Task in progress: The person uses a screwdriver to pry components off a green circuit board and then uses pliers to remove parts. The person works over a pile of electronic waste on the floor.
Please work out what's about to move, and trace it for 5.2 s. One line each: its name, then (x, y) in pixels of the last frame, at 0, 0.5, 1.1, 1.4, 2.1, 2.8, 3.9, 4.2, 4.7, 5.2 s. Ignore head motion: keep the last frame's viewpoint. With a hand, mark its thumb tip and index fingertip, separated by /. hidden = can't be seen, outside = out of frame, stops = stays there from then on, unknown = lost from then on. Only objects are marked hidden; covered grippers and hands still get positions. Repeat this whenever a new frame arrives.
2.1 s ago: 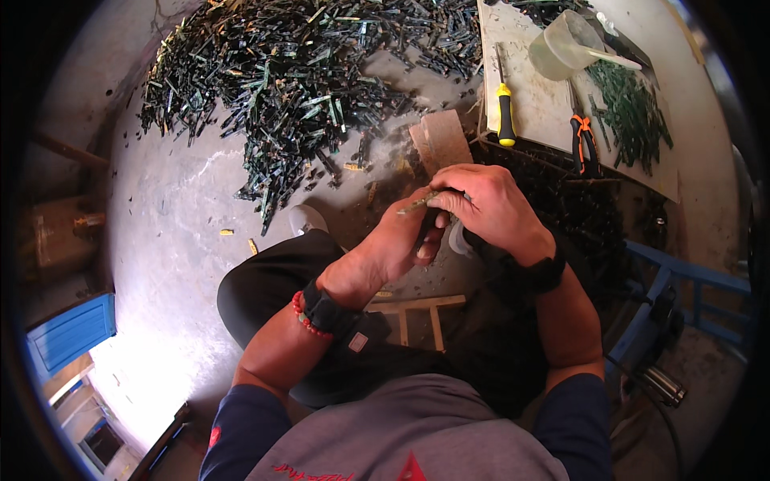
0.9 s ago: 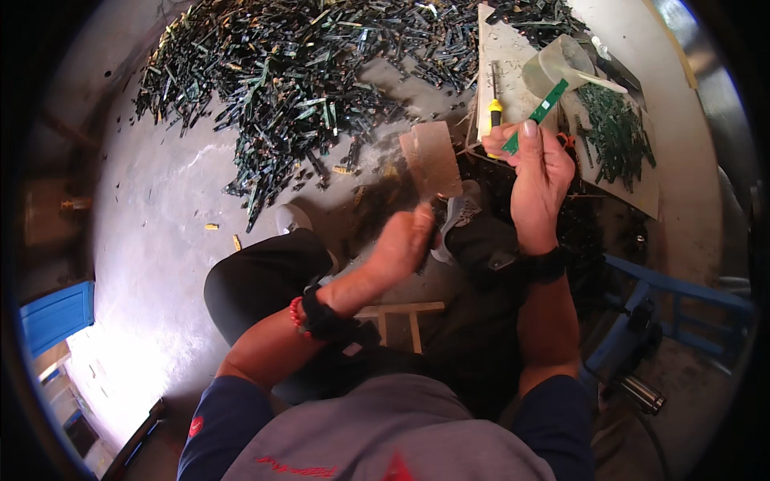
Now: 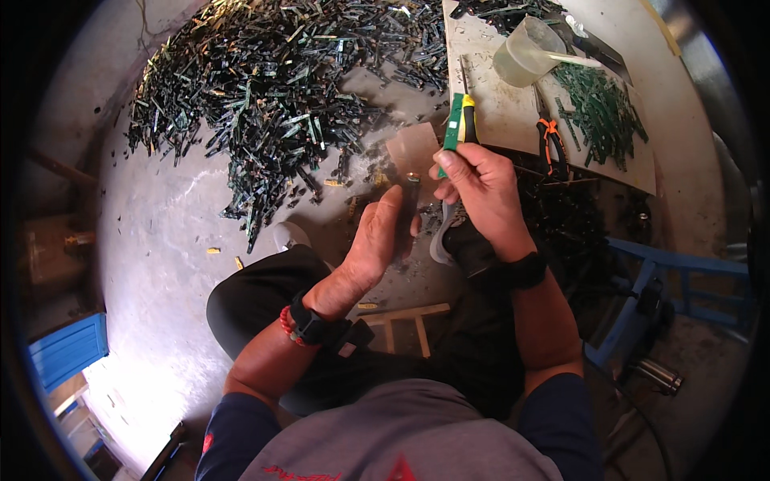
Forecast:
green circuit board strip: (451, 132) (397, 152) (604, 177) (617, 192) (455, 196) (424, 170) (425, 174) (427, 172) (435, 158) (451, 129)
black plastic housing: (409, 204) (397, 219) hidden hidden hidden hidden hidden hidden hidden hidden
yellow and black screwdriver: (468, 107) (468, 107) (468, 107) (468, 107) (468, 107) (504, 93) stops
pale green toothbrush: (570, 59) (570, 59) (570, 59) (570, 59) (570, 59) (570, 59) (561, 72) (564, 77) (563, 84) (525, 102)
left hand: (390, 185)/(413, 223) (388, 189)/(406, 227) (427, 198)/(428, 241) (434, 195)/(435, 240) (420, 183)/(422, 225) (386, 163)/(398, 197) (387, 170)/(400, 200) (389, 176)/(395, 198) (400, 152)/(411, 187) (418, 131)/(433, 153)
right hand: (445, 154)/(439, 161) (411, 179)/(407, 184) (592, 198)/(594, 192) (609, 213)/(611, 204) (485, 166)/(485, 162) (507, 105)/(518, 97) (572, 116)/(561, 123) (578, 126)/(566, 130) (576, 135)/(563, 131) (555, 156)/(539, 162)

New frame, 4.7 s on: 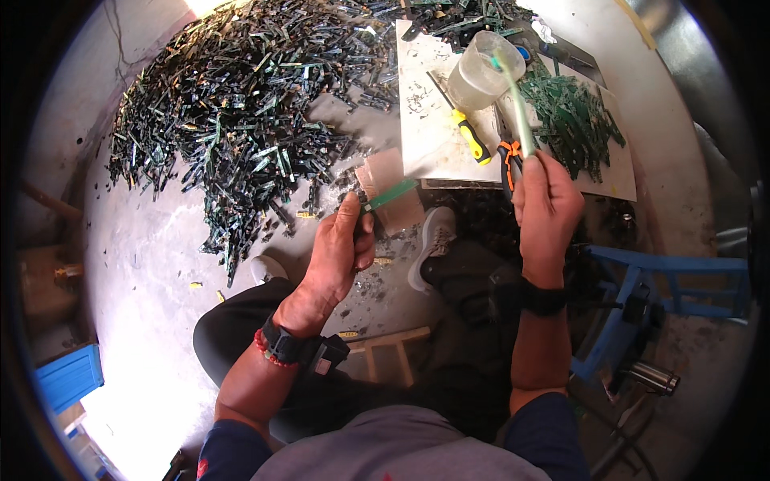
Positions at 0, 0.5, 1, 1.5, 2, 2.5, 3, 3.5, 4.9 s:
green circuit board strip: (390, 195) (407, 162) (416, 164) (418, 164) (416, 159) (421, 161) (418, 158) (422, 159) (415, 163)
pale green toothbrush: (517, 106) (477, 131) (464, 170) (459, 185) (476, 166) (461, 182) (455, 183) (478, 140) (431, 143)
left hand: (353, 193)/(367, 226) (373, 167)/(390, 188) (383, 170)/(400, 180) (385, 172)/(399, 192) (384, 171)/(396, 190) (390, 171)/(399, 188) (390, 172)/(399, 189) (393, 173)/(397, 194) (408, 180)/(423, 220)
right hand: (538, 160)/(524, 155) (515, 184)/(500, 190) (499, 197)/(498, 209) (497, 212)/(497, 222) (505, 204)/(504, 214) (505, 203)/(500, 218) (503, 202)/(502, 209) (516, 184)/(511, 188) (433, 192)/(440, 192)

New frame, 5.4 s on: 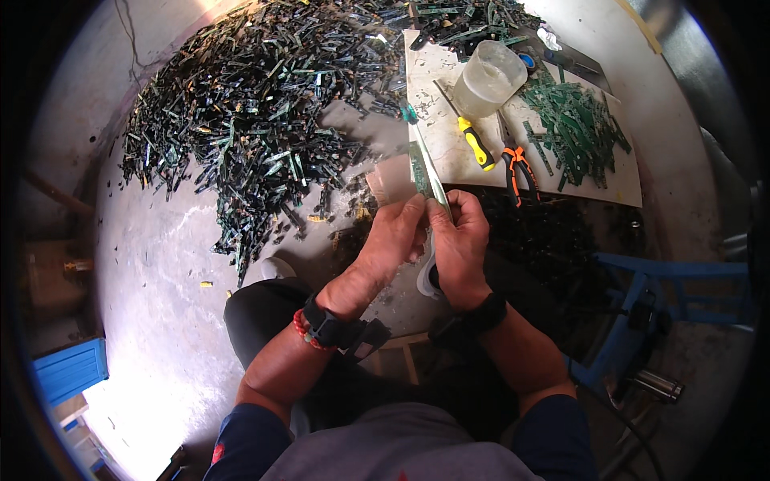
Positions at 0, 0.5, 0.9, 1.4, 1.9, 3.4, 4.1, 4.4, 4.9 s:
pale green toothbrush: (426, 156) (430, 147) (434, 150) (434, 150) (462, 182) (451, 179) (467, 176) (470, 173) (473, 192)
left hand: (419, 196)/(431, 223) (417, 193)/(419, 222) (418, 195)/(421, 227) (416, 188)/(417, 225) (413, 189)/(415, 216) (402, 182)/(415, 205) (396, 178)/(398, 211) (396, 175)/(397, 207) (403, 178)/(402, 201)
right hand: (434, 203)/(439, 200) (438, 189)/(443, 191) (437, 191)/(441, 191) (450, 190)/(447, 189) (504, 198)/(494, 210) (484, 204)/(479, 228) (499, 202)/(495, 221) (503, 201)/(500, 219) (520, 206)/(515, 228)

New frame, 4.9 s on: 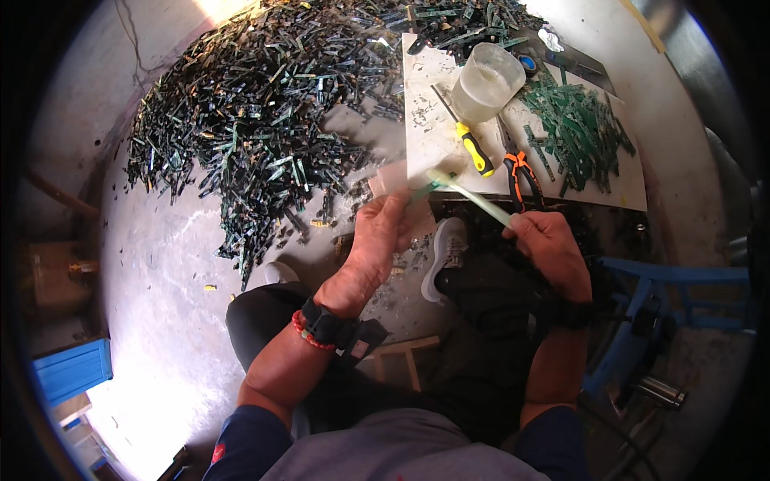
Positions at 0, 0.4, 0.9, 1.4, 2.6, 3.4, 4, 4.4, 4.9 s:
pale green toothbrush: (474, 198) (486, 188) (469, 197) (533, 118) (527, 81) stops
left hand: (403, 185)/(402, 208) (403, 183)/(414, 203) (398, 183)/(405, 207) (402, 190)/(409, 210) (410, 200)/(405, 231) (436, 266)/(437, 286) (361, 292)/(360, 323) (351, 295)/(357, 319) (367, 306)/(367, 336)
right hand: (521, 213)/(516, 235) (519, 218)/(515, 236) (510, 220)/(513, 237) (562, 162)/(554, 149) (605, 165)/(593, 166) (367, 252)/(370, 244) (335, 234)/(332, 215) (332, 225)/(331, 209) (334, 216)/(327, 207)

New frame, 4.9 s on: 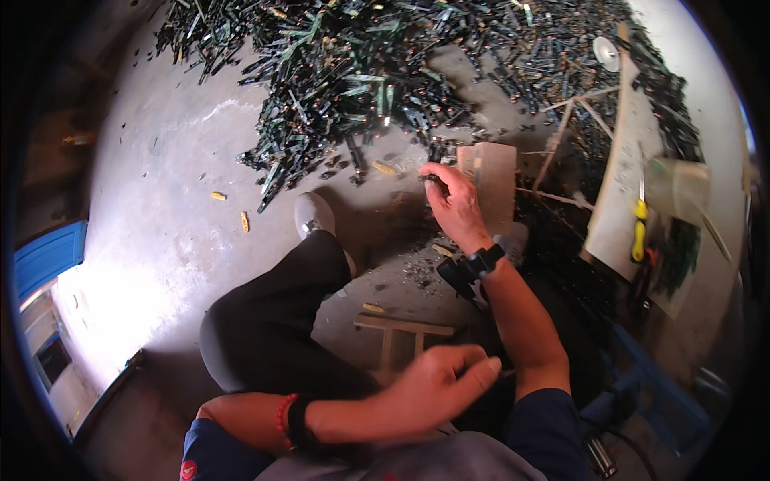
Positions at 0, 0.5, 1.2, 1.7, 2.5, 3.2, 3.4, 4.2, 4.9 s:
orange and black pliers: (650, 265) (650, 265) (650, 265) (650, 265) (650, 265) (650, 265) (650, 265) (644, 256) (536, 346)
black plastic electronic module: (433, 182) (524, 273) (515, 302) (509, 321) (499, 311) (494, 295) (485, 298) (486, 295) (490, 283)
left hand: (497, 366)/(478, 391) (465, 270)/(461, 304) (492, 274)/(481, 313) (480, 267)/(474, 309) (481, 263)/(483, 312) (483, 267)/(483, 316) (474, 262)/(473, 312) (486, 259)/(475, 317) (489, 255)/(477, 306)
right hand: (431, 184)/(427, 170) (534, 305)/(533, 279) (543, 307)/(529, 296) (527, 328)/(515, 309) (523, 308)/(509, 290) (504, 300)/(502, 306) (494, 300)/(495, 304) (634, 268)/(641, 266) (530, 384)/(511, 352)

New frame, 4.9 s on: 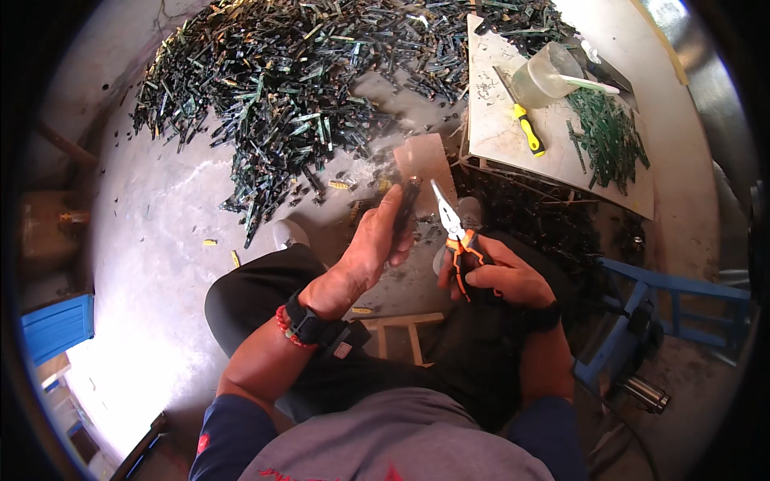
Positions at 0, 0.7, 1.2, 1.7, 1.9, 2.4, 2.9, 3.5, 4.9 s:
right hand: (473, 280)/(446, 259) (467, 272)/(436, 262) (473, 268)/(434, 264) (474, 270)/(430, 264) (470, 272)/(428, 266) (474, 263)/(431, 260) (485, 274)/(442, 267) (485, 263)/(440, 264) (474, 273)/(449, 261)

